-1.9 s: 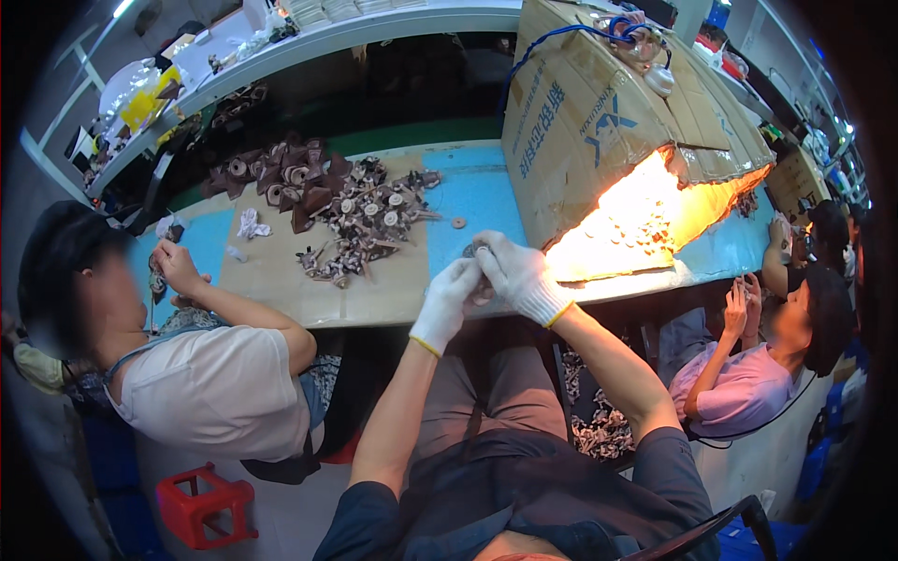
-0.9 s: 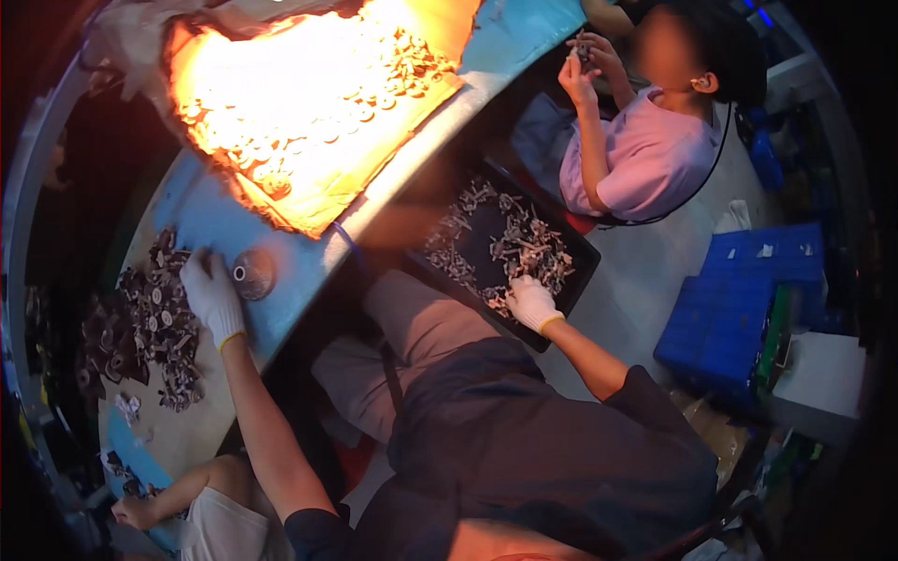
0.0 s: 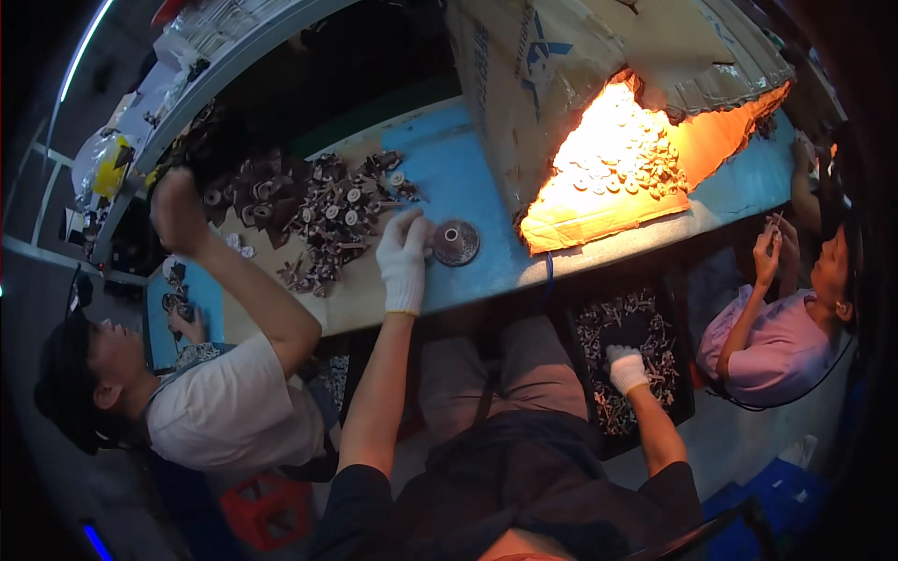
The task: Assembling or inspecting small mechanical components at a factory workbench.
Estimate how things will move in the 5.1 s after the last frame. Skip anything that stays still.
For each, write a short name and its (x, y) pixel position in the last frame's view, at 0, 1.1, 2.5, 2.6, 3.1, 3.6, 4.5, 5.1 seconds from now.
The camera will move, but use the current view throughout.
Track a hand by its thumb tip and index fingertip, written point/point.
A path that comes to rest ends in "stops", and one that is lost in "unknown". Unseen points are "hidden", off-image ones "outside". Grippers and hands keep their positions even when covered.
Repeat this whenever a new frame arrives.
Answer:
small beige plastic disc: (450, 234) hidden hidden (445, 245) hidden hidden (463, 267) hidden
small brown and pink figurine body: hidden (465, 230) (458, 234) (447, 255) (469, 298) (464, 319) (468, 279) hidden
left hand: (423, 220)/(420, 213) (450, 225)/(452, 218) (412, 224)/(439, 225) (418, 243)/(451, 260) (449, 285)/(456, 293) (454, 302)/(459, 287) (450, 278)/(450, 266) (421, 218)/(417, 231)
right hand: (607, 364)/(613, 354) (463, 231)/(472, 195) (445, 209)/(454, 199) (436, 224)/(446, 214) (463, 261)/(468, 260) (453, 283)/(459, 269) (480, 281)/(481, 267) (552, 322)/(550, 315)

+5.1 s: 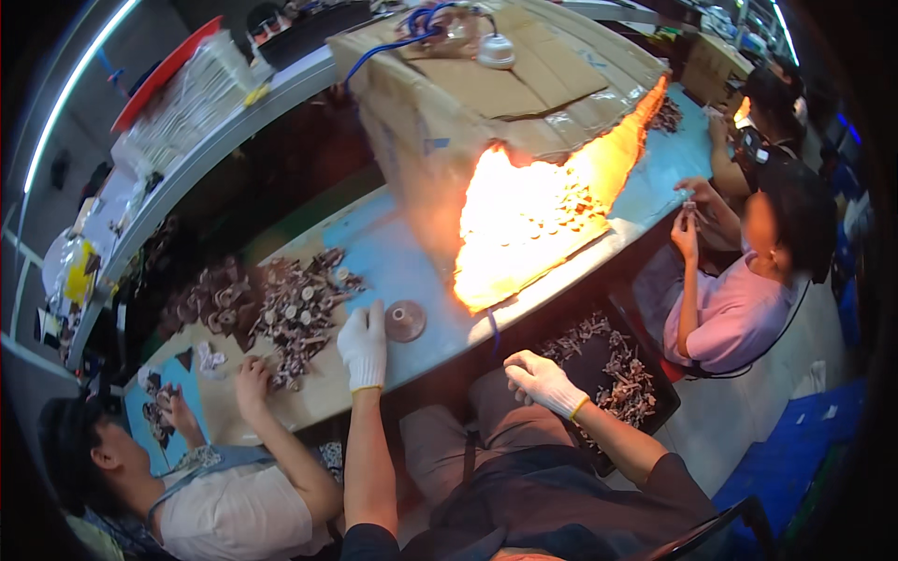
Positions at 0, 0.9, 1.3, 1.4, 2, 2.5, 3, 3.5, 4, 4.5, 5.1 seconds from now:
small brown and pink figurine body: hidden hidden hidden hidden hidden hidden hidden hidden (610, 379) (544, 382) (459, 385)
left hand: (371, 303)/(370, 316) (381, 305)/(379, 325) (389, 299)/(388, 319) (382, 305)/(383, 325) (379, 303)/(383, 316) (368, 310)/(373, 315) (358, 303)/(367, 315) (359, 305)/(367, 316) (362, 304)/(369, 313) (454, 374)/(462, 366) (449, 374)/(464, 373)
right hand: (510, 368)/(507, 364) (496, 198)/(501, 199) (501, 302)/(497, 304) (450, 334)/(447, 336) (398, 304)/(400, 304) (566, 394)/(574, 389) (589, 419)/(605, 399) (615, 373)/(618, 366) (606, 383)/(611, 374) (557, 361)/(543, 343) (469, 396)/(457, 346)

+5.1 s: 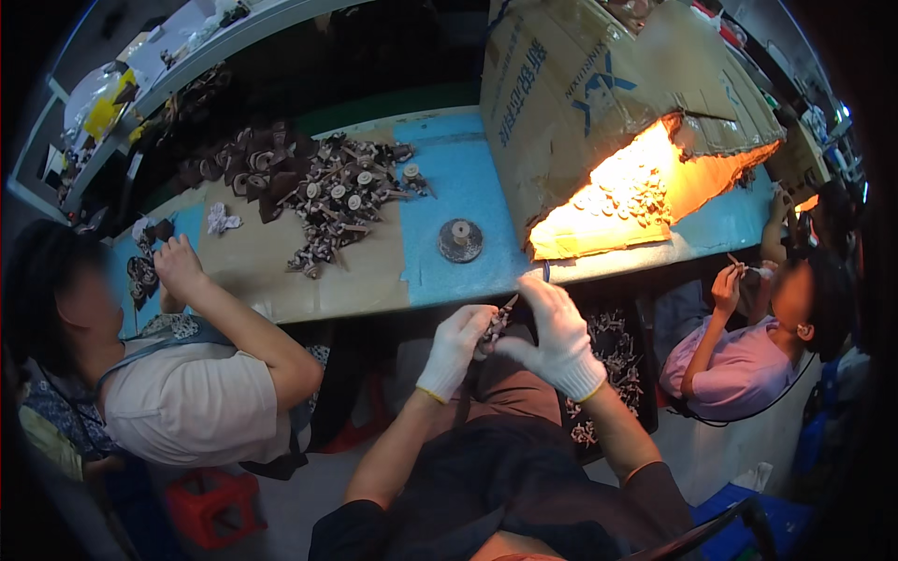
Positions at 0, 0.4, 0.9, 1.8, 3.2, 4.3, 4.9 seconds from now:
small brown and pink figurine body: (495, 325) (468, 311) (472, 223) hidden hidden hidden hidden
left hand: (487, 311)/(499, 315) (459, 265)/(473, 296) (475, 238)/(460, 219) (470, 204)/(472, 196) (414, 225)/(411, 214) (437, 224)/(438, 218) (432, 226)/(432, 220)
right hand: (503, 339)/(515, 283) (483, 313)/(471, 274) (471, 223)/(486, 206) (481, 237)/(481, 225) (556, 276)/(547, 282) (597, 155)/(600, 154) (466, 225)/(470, 224)

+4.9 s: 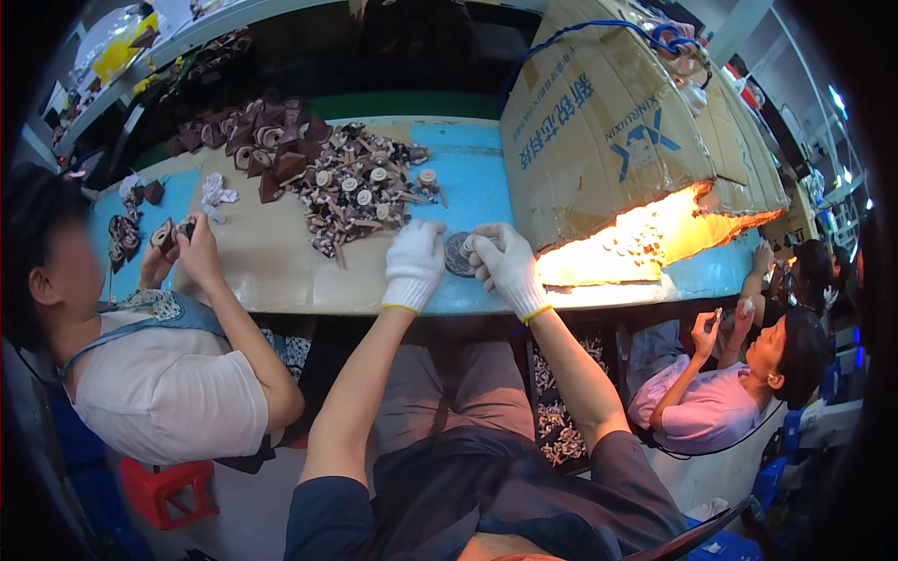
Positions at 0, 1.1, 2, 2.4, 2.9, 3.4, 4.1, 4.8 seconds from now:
small brown and pink figurine body: hidden hidden (570, 414) (573, 366) (489, 238) (477, 228) (470, 248) (461, 272)
left hand: (437, 235)/(438, 229) (424, 231)/(424, 221) (424, 229)/(422, 220) (428, 234)/(428, 226) (439, 234)/(439, 229) (441, 232)/(442, 227) (476, 219)/(482, 213) (462, 273)/(459, 259)
right hand: (475, 240)/(477, 239) (565, 416)/(571, 415) (567, 416)/(567, 405) (584, 355)/(573, 352) (473, 232)/(494, 225) (468, 232)/(490, 226) (478, 252)/(481, 241) (465, 263)/(463, 258)

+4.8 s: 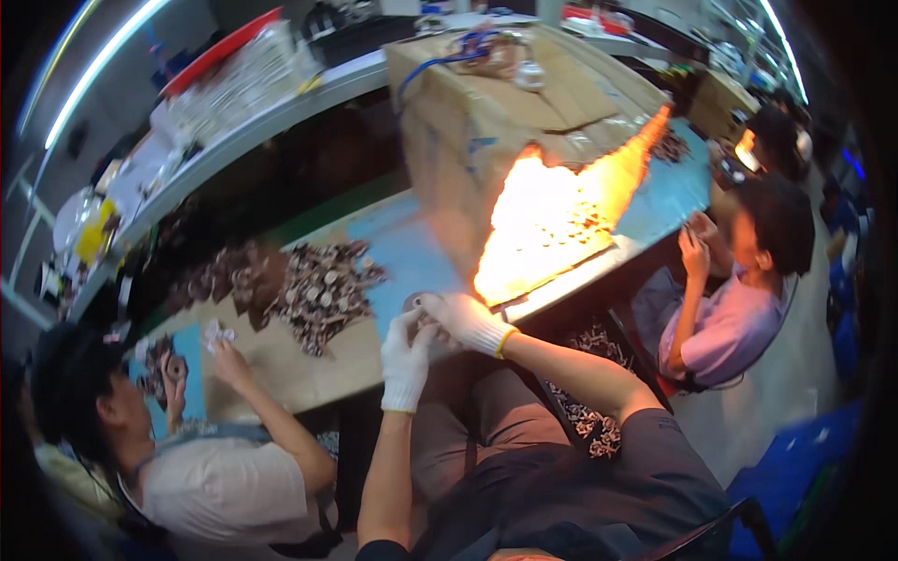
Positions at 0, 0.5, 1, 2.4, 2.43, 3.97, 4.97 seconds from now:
small brown and pink figurine body: (428, 323) (429, 326) (288, 287) hidden hidden hidden hidden
left hand: (428, 322)/(423, 312) (429, 325)/(423, 318) (304, 278)/(285, 280) (392, 308)/(390, 302) (391, 309)/(389, 302) (400, 305)/(399, 297) (402, 303)/(401, 297)
right hand: (427, 314)/(427, 311) (432, 316)/(432, 321) (502, 363)/(498, 366) (504, 206)/(511, 206) (503, 206)/(510, 207) (432, 289)/(440, 291) (422, 282)/(431, 303)

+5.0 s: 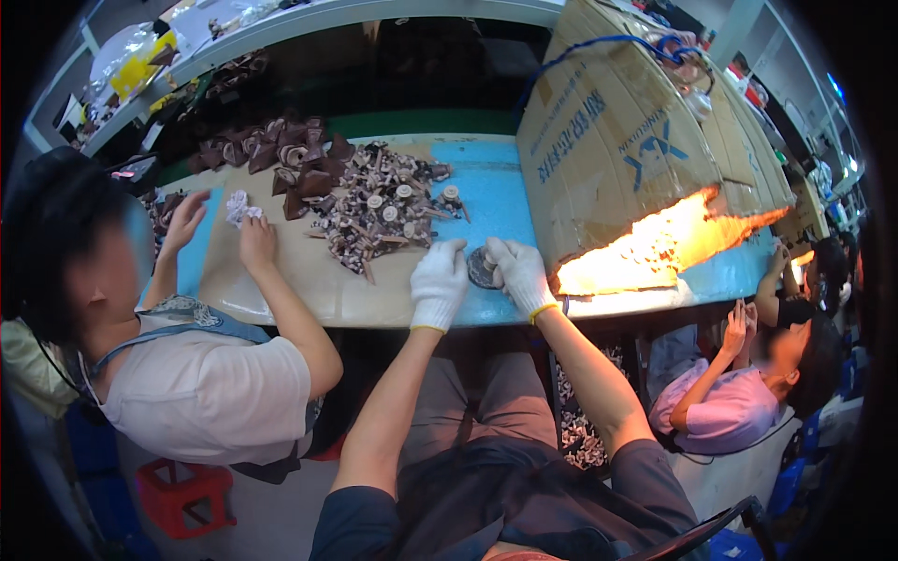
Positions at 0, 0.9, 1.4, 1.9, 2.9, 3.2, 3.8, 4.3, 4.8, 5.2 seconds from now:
small beige plastic disc: (488, 258) (491, 257) (491, 257) (491, 257) hidden hidden hidden (503, 282) (515, 281) hidden
small brown and pink figurine body: hidden hidden hidden (596, 354) (488, 246) (488, 247) (490, 250) (509, 294) (524, 301) (510, 321)
left hand: (458, 251)/(459, 244) (442, 248)/(439, 238) (446, 255)/(443, 242) (458, 252)/(454, 244) (473, 234)/(470, 222) (489, 230)/(493, 220) (469, 230)/(474, 224) (495, 288)/(494, 269) (483, 310)/(481, 275) (504, 306)/(499, 284)
right hand: (491, 238)/(489, 263) (585, 431)/(589, 429) (569, 386)/(580, 388) (594, 352)/(594, 347) (492, 255)/(506, 244) (496, 258)/(499, 250) (488, 238)/(497, 232) (510, 254)/(498, 272) (522, 272)/(498, 297) (523, 285)/(496, 305)

